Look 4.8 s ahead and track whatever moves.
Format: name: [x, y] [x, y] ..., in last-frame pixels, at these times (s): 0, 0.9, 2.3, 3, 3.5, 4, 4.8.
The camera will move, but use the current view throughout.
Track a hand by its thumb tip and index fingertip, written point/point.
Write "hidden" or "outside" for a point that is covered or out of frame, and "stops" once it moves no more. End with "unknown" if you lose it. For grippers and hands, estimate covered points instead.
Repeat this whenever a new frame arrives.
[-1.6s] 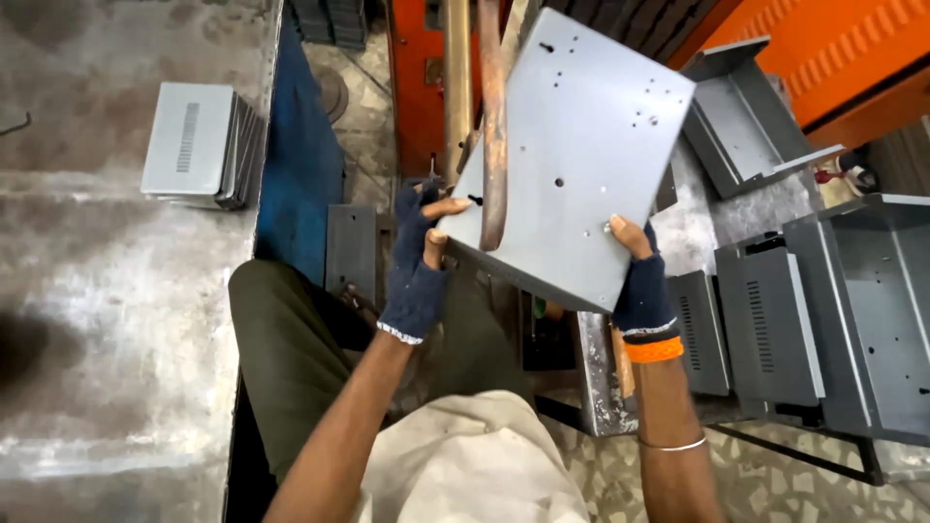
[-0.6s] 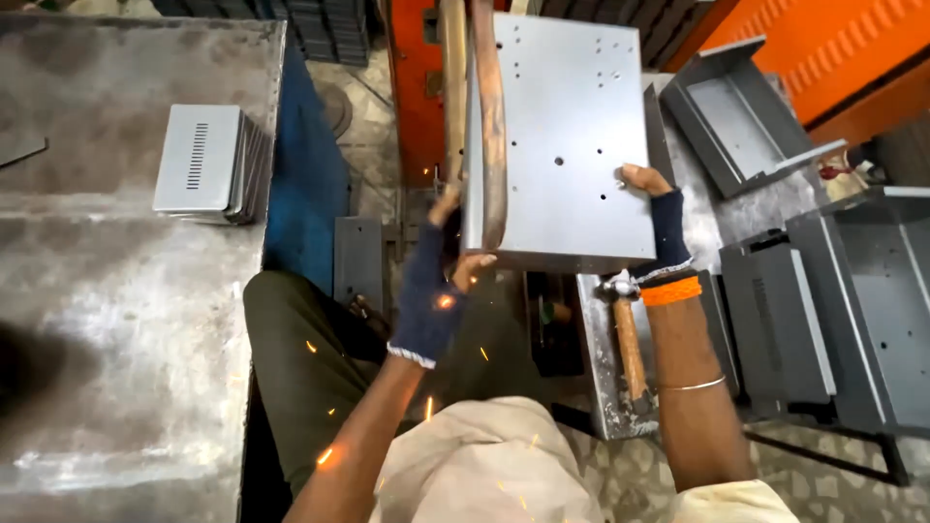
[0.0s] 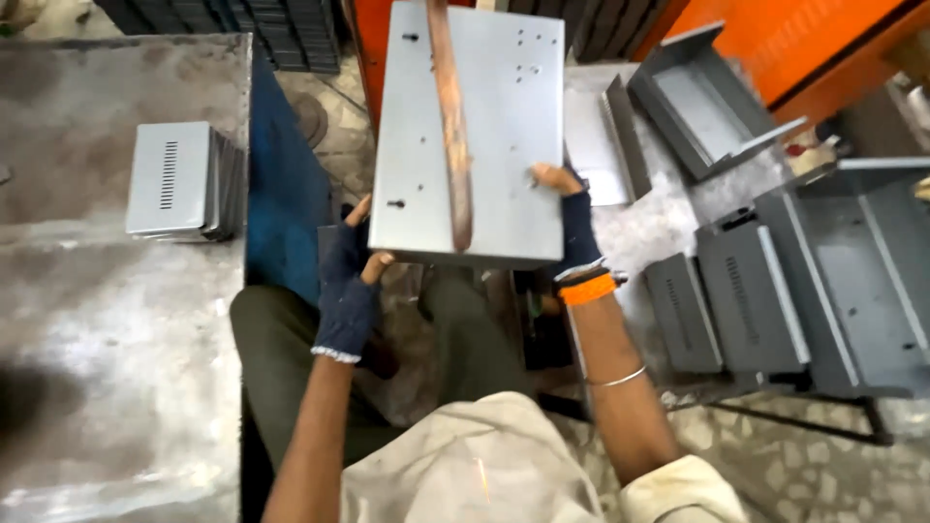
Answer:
grey sheet-metal enclosure with vented end: [469, 138] [414, 129] [450, 255] [478, 213] [507, 209] [557, 201] [554, 200]
ball-peen hammer with wooden handle: [608, 329] [608, 329] [493, 344] [601, 310] [608, 330] stops
left hand: [391, 252]/[358, 202] [318, 230]/[302, 196] [439, 263]/[389, 253] [423, 231]/[385, 191] [432, 233]/[407, 171] [457, 250]/[433, 182] [455, 252]/[434, 191]
right hand: [540, 177]/[525, 169] [486, 173]/[483, 152] [490, 339]/[481, 335] [599, 279]/[612, 252] [483, 161]/[498, 175] [517, 171]/[543, 196] [516, 182]/[531, 187]

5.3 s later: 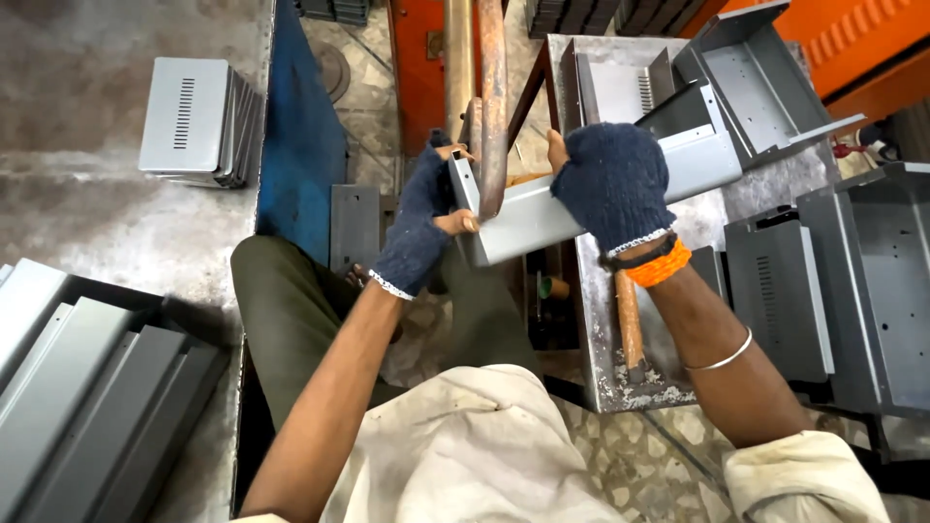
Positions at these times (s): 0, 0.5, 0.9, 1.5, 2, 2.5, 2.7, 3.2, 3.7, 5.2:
grey sheet-metal enclosure with vented end: [596, 182] [596, 189] [593, 167] [577, 164] [581, 222] [495, 275] [506, 289] [359, 156] [353, 139] [360, 147]
left hand: [485, 223]/[471, 155] [484, 226]/[472, 158] [480, 202]/[458, 134] [369, 134]/[461, 131] [344, 195]/[429, 172] [391, 224]/[413, 241] [402, 259]/[420, 282] [452, 144]/[427, 151] [432, 128]/[419, 126] [444, 141]/[432, 139]
right hand: [556, 150]/[570, 162] [553, 148]/[566, 166] [551, 124]/[568, 141] [540, 118]/[552, 127] [544, 182]/[553, 202] [591, 257]/[585, 255] [627, 275]/[612, 248] [497, 237]/[526, 152] [486, 218]/[508, 156] [498, 215]/[517, 158]

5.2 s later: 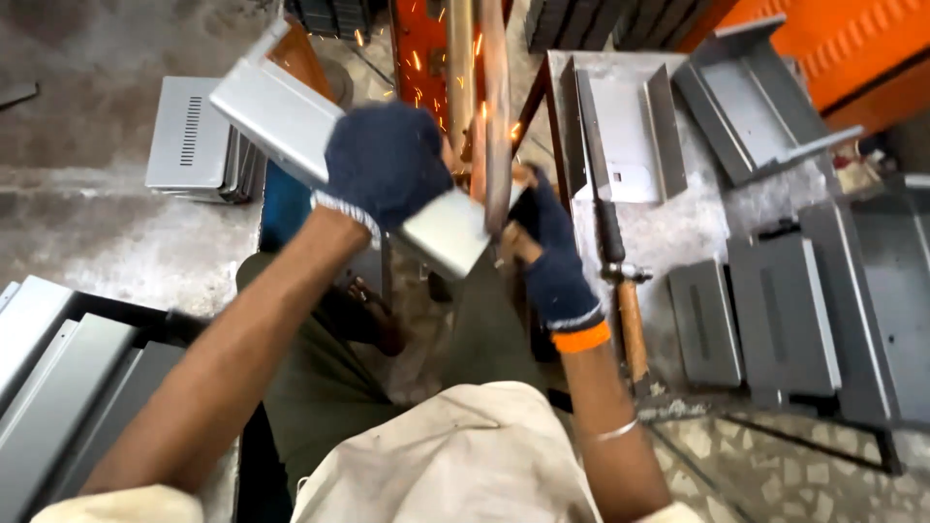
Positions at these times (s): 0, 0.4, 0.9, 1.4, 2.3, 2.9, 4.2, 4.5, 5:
grey sheet-metal enclosure with vented end: [356, 167] [377, 154] [376, 150] [365, 257] [412, 327] [514, 369] [910, 354] stops
ball-peen hammer with wooden handle: [629, 323] [629, 323] [629, 323] [630, 337] [580, 383] [632, 332] [629, 333] [630, 316] [630, 316]
grey sheet-metal U-shaped chassis: [29, 327] [29, 327] [29, 327] [29, 327] [29, 327] [29, 327] [29, 327] [29, 327] outside
left hand: [440, 161]/[428, 159] [458, 138]/[440, 133] [457, 150]/[438, 145] [438, 211]/[421, 235] [456, 258]/[443, 282] [590, 315]/[553, 352] [611, 324]/[606, 317] [340, 269]/[339, 266] [93, 341]/outside
right hand: [494, 234]/[513, 177] [568, 180]/[509, 164] [571, 190]/[516, 185] [581, 270]/[630, 257] [578, 397]/[575, 384] [665, 312]/[650, 295] [672, 274]/[668, 290] [428, 302]/[441, 311] [355, 322]/[365, 316]

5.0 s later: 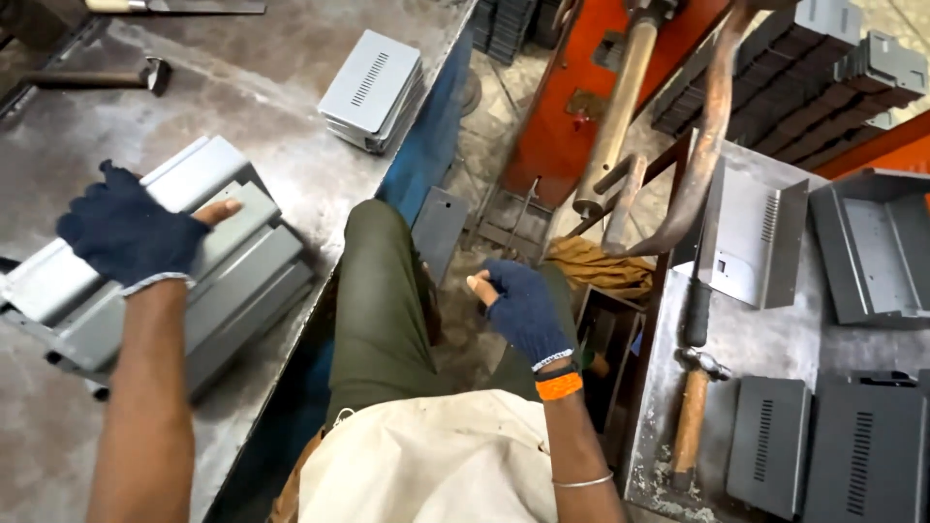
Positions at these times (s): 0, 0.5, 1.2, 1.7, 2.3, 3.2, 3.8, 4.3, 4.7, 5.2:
grey sheet-metal U-shaped chassis: [131, 232] [228, 121] [455, 78] [472, 89] [471, 63] [897, 313] [736, 271] [735, 278] [777, 253] [792, 200]
small grey vented end panel: [369, 80] [369, 80] [369, 80] [365, 60] [347, 83] [489, 239] [538, 267] [552, 261] [580, 233] [606, 180]
left hand: [244, 214]/[123, 199] [324, 173]/[318, 124] [420, 57]/[395, 18] [382, 77]/[325, 52] [343, 92]/[366, 86] [488, 264]/[525, 270] [531, 243]/[540, 262] [564, 233]/[568, 252] [610, 350]/[572, 214] [617, 285]/[592, 164]
right hand: [476, 284]/[482, 283] [375, 219]/[383, 126] [454, 168]/[528, 134] [473, 165]/[517, 159] [467, 153]/[524, 144] [861, 350]/[844, 322] [653, 316]/[661, 315] [653, 334]/[655, 318] [680, 297]/[679, 280] [703, 227]/[699, 238]

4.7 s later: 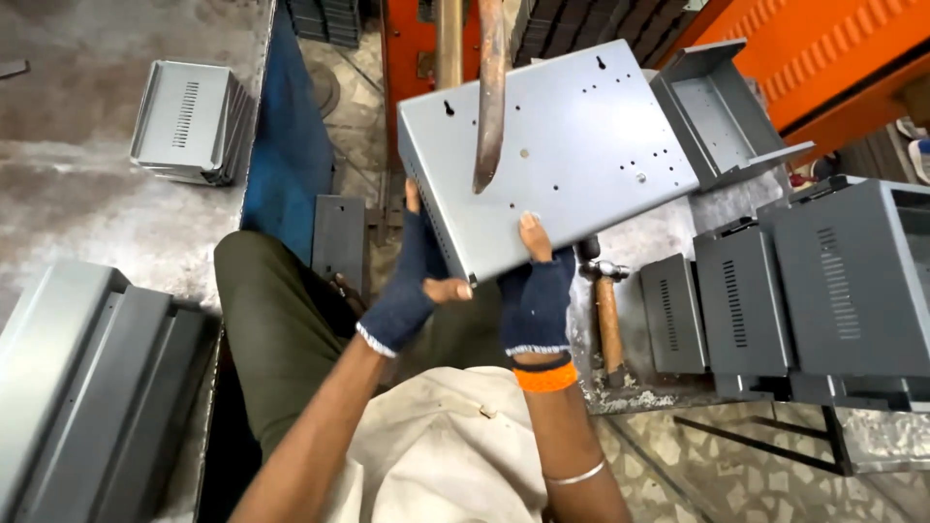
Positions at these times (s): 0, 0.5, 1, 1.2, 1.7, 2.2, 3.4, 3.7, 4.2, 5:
grey sheet-metal U-shaped chassis: [549, 160] [552, 110] [548, 105] [550, 105] [548, 101] [557, 110] [547, 125] [546, 122] [547, 125] [555, 116]
small grey vented end panel: [427, 196] [436, 134] [434, 128] [435, 127] [434, 130] [432, 138] [510, 232] [514, 235] stops
left hand: [484, 296]/[410, 181] [477, 233]/[415, 125] [480, 220]/[413, 112] [481, 220]/[415, 110] [486, 219]/[417, 110] [465, 222]/[408, 124] [440, 165]/[464, 148] [438, 166]/[462, 149] [436, 166]/[458, 150] [435, 166]/[455, 164]
right hand: [527, 224]/[528, 208] [527, 152]/[535, 162] [525, 148]/[534, 159] [528, 150]/[536, 160] [525, 151]/[531, 161] [529, 162]/[542, 163] [603, 185]/[590, 175] [599, 186]/[583, 175] [615, 167]/[606, 158] [605, 188]/[594, 170]

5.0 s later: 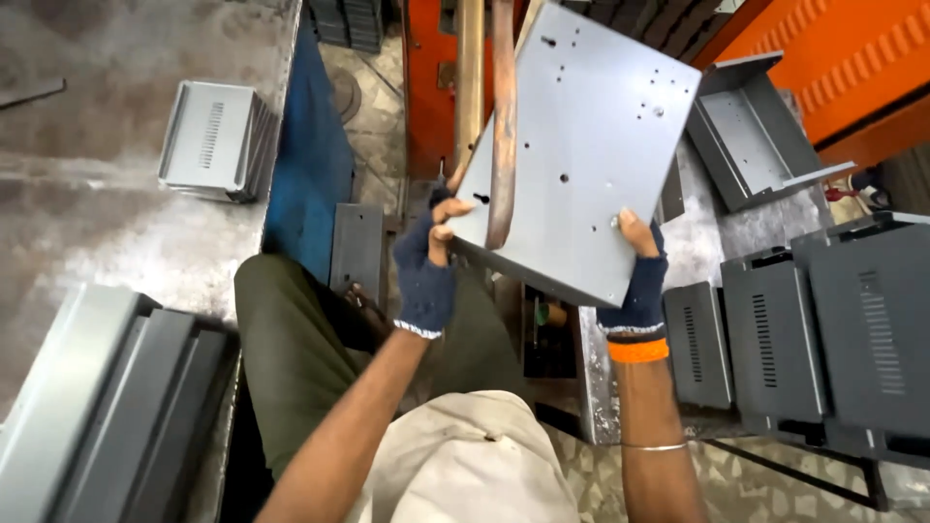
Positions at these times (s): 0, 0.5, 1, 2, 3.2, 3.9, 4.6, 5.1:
grey sheet-metal U-shaped chassis: [574, 153] [575, 137] [567, 140] [477, 112] [516, 227] [593, 209] stops
small grey vented end panel: [530, 280] [565, 261] [555, 262] [451, 237] [444, 229] [464, 232] stops
left hand: [448, 210]/[469, 206] [513, 247]/[488, 196] [508, 255]/[465, 185] [378, 215]/[366, 200] [479, 199]/[452, 161] [488, 247]/[468, 174] [480, 244]/[463, 179] [480, 249]/[464, 182]
right hand: [626, 222]/[615, 202] [641, 190]/[630, 174] [648, 176]/[628, 169] [543, 175]/[529, 157] [511, 157]/[528, 182] [546, 173]/[559, 186] [537, 173]/[560, 192] [537, 174]/[557, 197]

